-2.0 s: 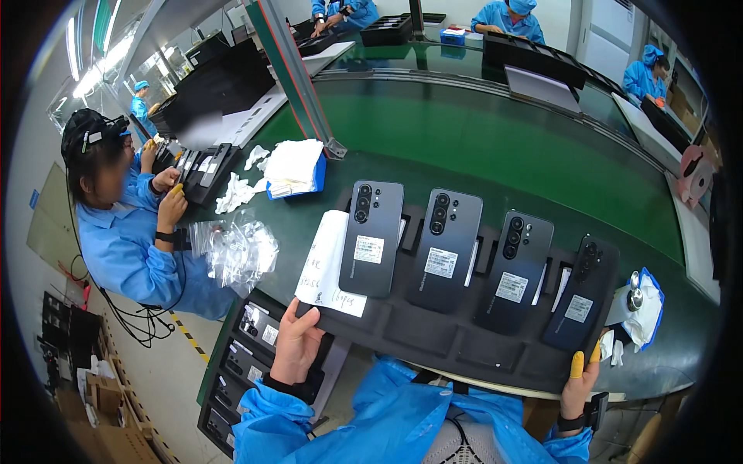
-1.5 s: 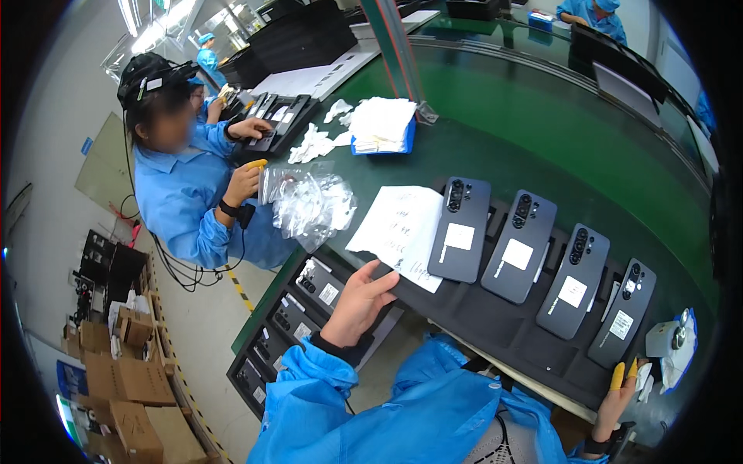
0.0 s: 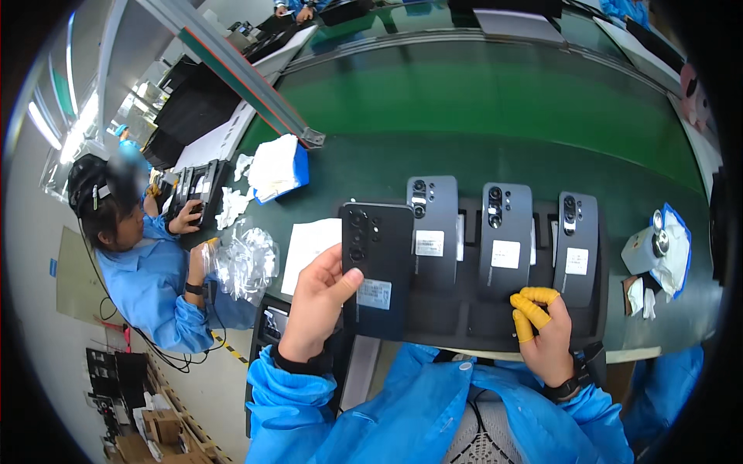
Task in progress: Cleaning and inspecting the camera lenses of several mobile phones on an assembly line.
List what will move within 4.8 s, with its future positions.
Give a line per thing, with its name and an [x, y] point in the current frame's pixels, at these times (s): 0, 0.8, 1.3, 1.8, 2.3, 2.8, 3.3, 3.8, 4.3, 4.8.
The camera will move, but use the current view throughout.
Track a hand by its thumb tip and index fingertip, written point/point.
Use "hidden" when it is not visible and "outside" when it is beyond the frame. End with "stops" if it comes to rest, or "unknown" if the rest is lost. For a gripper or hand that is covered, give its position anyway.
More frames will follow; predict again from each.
matte gray smartphone: [376, 271] [424, 315] [435, 327] [433, 329] [436, 330] [432, 327] [354, 239] [380, 233] stops
matte gray smartphone: [432, 232] [432, 232] [432, 232] [432, 232] [432, 232] [432, 232] [432, 232] [433, 227] [437, 240] [444, 309]
left hand: [361, 271]/[362, 241] [393, 319]/[397, 287] [403, 325]/[415, 297] [402, 325]/[417, 300] [404, 329]/[413, 298] [396, 330]/[407, 297] [339, 227]/[343, 212] [417, 248]/[393, 221] [413, 253]/[417, 236] [418, 317]/[430, 291]
right hand: [518, 315]/[516, 300] [513, 315]/[512, 297] [459, 328]/[470, 290] [458, 329]/[470, 292] [459, 339]/[466, 305] [456, 341]/[465, 308] [494, 319]/[495, 301] [491, 322]/[490, 306] [495, 318]/[494, 298] [474, 323]/[490, 275]

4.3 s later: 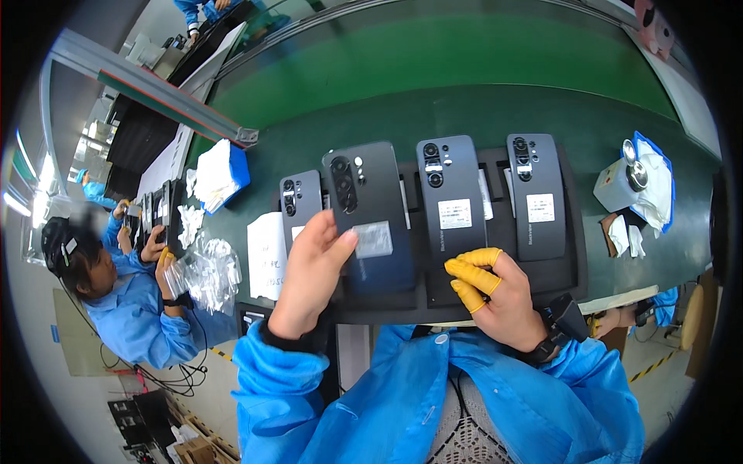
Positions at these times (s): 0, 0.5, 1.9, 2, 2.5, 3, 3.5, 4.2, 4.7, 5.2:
matte gray smartphone: [369, 218] [395, 289] [388, 308] [388, 307] [357, 211] [367, 199] stops
matte gray smartphone: [453, 200] [453, 200] [453, 200] [453, 200] [453, 200] [453, 200] [426, 219] [406, 290] stops
left hand: [355, 234]/[357, 215] [375, 300]/[384, 269] [374, 298]/[390, 279] [376, 299]/[393, 279] [334, 210]/[346, 192] [376, 231]/[377, 203] [418, 224]/[425, 208] [386, 294]/[391, 269] [389, 296]/[393, 273] [391, 298]/[395, 277]
right hand: [459, 287]/[453, 266] [430, 299]/[437, 245] [413, 328]/[431, 276] [413, 326]/[432, 275] [469, 257]/[478, 228] [480, 242]/[499, 220] [452, 279]/[470, 250] [457, 280]/[466, 238] [455, 288]/[466, 240] [454, 295]/[465, 247]

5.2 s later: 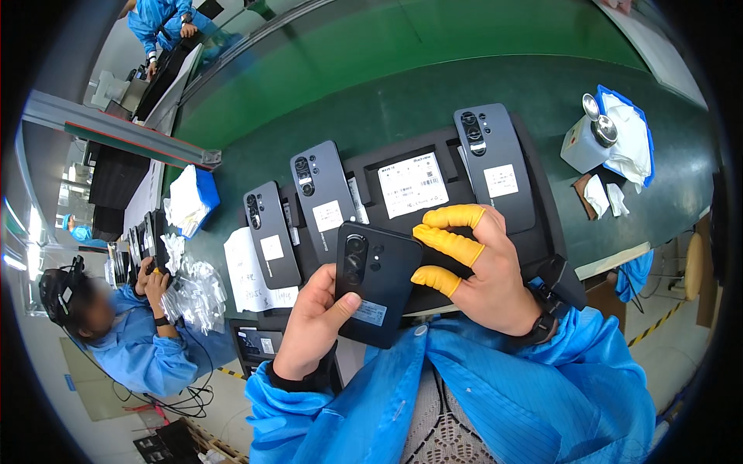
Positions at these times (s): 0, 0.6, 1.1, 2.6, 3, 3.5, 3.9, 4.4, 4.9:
matte gray smartphone: [375, 284] [368, 304] [385, 191] [399, 170] stops
matte gray smartphone: [496, 168] [496, 168] [496, 168] [450, 239] [434, 265] [432, 266] [421, 278] [412, 282] [445, 228]
left hand: [359, 294]/[361, 273] [356, 294]/[375, 266] [363, 198]/[370, 168] [423, 264]/[427, 232] [404, 291]/[407, 261] [403, 294]/[406, 263] [383, 267]/[404, 247] [391, 262]/[415, 254] [409, 250]/[407, 207]
right hand: [418, 284]/[420, 235] [422, 307]/[425, 259] [451, 268]/[453, 210] [499, 221]/[514, 172] [473, 260]/[481, 198] [473, 261]/[488, 226] [456, 269]/[472, 206] [433, 273]/[459, 222] [482, 228]/[474, 195]

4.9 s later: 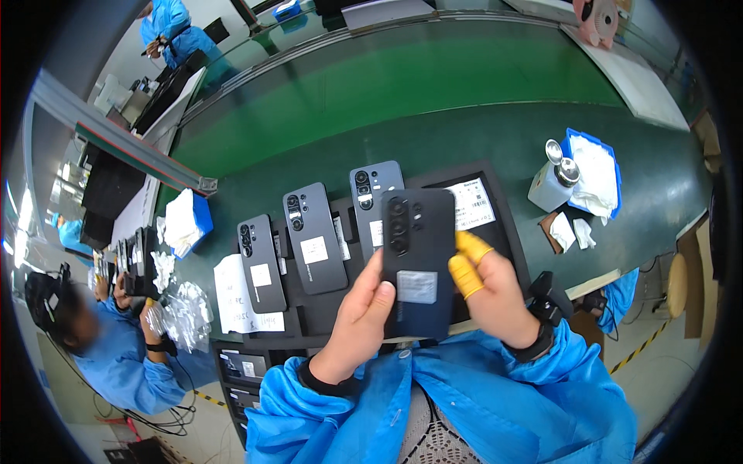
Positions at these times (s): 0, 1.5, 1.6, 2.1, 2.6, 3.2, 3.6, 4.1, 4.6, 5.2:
black foam phone tray: [362, 264] [356, 261] [354, 257] [339, 182] [375, 100] [411, 81] stops
handwritten paper note: [238, 296] [227, 296] [220, 293] [193, 217] [257, 139] [297, 106] stops
matte gray smartphone: [261, 264] [248, 263] [241, 263] [246, 207] [296, 116] [338, 90] stops
matte gray smartphone: [315, 238] [307, 236] [300, 228] [306, 185] [348, 97] [387, 77] stops
matte gray smartphone: [374, 211] [385, 217] [386, 209] [375, 164] [400, 83] [438, 70] stops
matte gray smartphone: [418, 263] [468, 214] [475, 209] [441, 144] [452, 68] [487, 68] stops
black foam phone tray: [244, 378] hidden hidden hidden hidden hidden hidden [259, 414] [266, 431] [282, 424]
glossy film-covered smartphone: hidden hidden hidden hidden hidden hidden hidden [259, 441] [260, 459] [278, 459]
glossy film-covered smartphone: hidden hidden hidden hidden hidden hidden hidden [255, 405] [271, 425] [286, 432]
glossy film-covered smartphone: [243, 365] hidden hidden hidden hidden hidden hidden [241, 370] [261, 392] [280, 401]
left hand: [386, 282]/[386, 244] [252, 326]/[250, 317] [247, 322]/[245, 310] [227, 243]/[245, 241] [256, 149]/[269, 148] [319, 141]/[324, 139] [205, 272]/[219, 282] [292, 367]/[275, 369] [319, 409]/[301, 407] [262, 461]/outside
right hand: [450, 263]/[445, 234] [521, 251]/[529, 235] [523, 240]/[530, 223] [488, 156]/[497, 136] [408, 237]/[399, 214] [409, 249]/[401, 233] [418, 243]/[409, 232] [421, 243]/[412, 234] [313, 379]/[312, 356] [302, 416]/[277, 377]

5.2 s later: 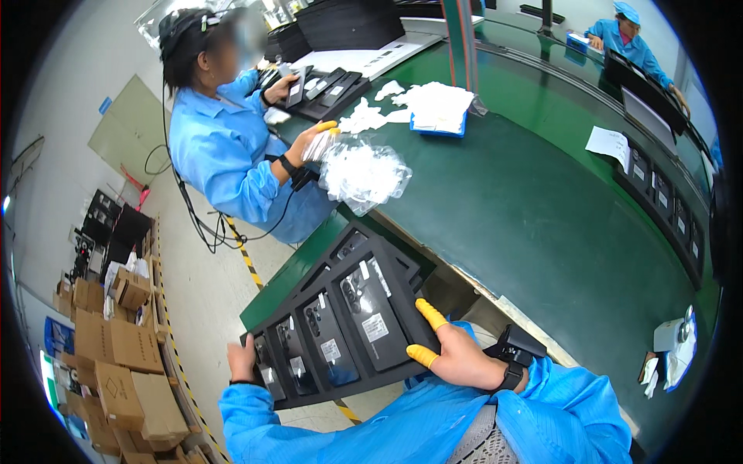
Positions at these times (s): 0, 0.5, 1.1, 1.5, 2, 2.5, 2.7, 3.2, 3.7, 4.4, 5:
black foam phone tray: [331, 331] [331, 331] [468, 261] [532, 271] [532, 278] stops
glossy film-covered smartphone: [267, 369] [269, 371] [355, 248] [468, 214] [483, 217] stops
glossy film-covered smartphone: [295, 356] [297, 358] [431, 265] [523, 251] [540, 251] stops
glossy film-covered smartphone: [329, 341] [328, 343] [498, 275] [562, 287] [564, 293] [564, 293] [564, 293] [564, 289] [559, 292] [550, 288] [552, 294]
glossy film-covered smartphone: [373, 316] [373, 321] [580, 286] [612, 319] [618, 316] [618, 316] [617, 317] [627, 303] [624, 304] stops
left hand: [254, 335]/[245, 347] [254, 352]/[254, 367] [322, 218]/[305, 234] [448, 177]/[426, 180] [530, 290]/[537, 266] [559, 302]/[546, 293] [566, 292]/[558, 298] [575, 292]/[572, 285] [580, 282]/[579, 284] [569, 287]/[574, 286] [570, 292]/[576, 287]
right hand: [409, 349]/[422, 298] [415, 364]/[427, 311] [590, 338]/[612, 303] [611, 364]/[629, 345] [555, 330]/[568, 308] [603, 346]/[620, 340] [604, 348]/[617, 344] [593, 332]/[621, 315] stops

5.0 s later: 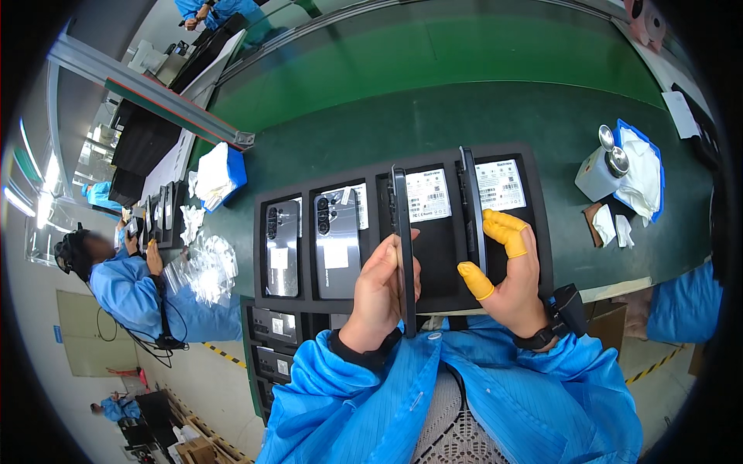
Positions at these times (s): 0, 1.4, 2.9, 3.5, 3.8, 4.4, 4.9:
glossy film-covered smartphone: [403, 251] [364, 246] [402, 251] [404, 246] [404, 249] [407, 213] [391, 190]
glossy film-covered smartphone: [471, 216] [497, 223] stops
small white wiping cloth: [623, 231] [624, 228] [397, 281] [396, 319] [511, 259] [626, 249] [629, 248]
left hand: [398, 251]/[413, 232] [371, 242]/[398, 230] [390, 243]/[415, 234] [393, 241]/[420, 234] [402, 254]/[417, 233] [367, 222]/[389, 214] [365, 200]/[392, 182]
right hand: [461, 267]/[487, 227] [626, 250]/[627, 238] [423, 301]/[407, 289] [424, 331]/[406, 325] [532, 276]/[515, 262] [633, 258]/[637, 247] [513, 253]/[531, 236]

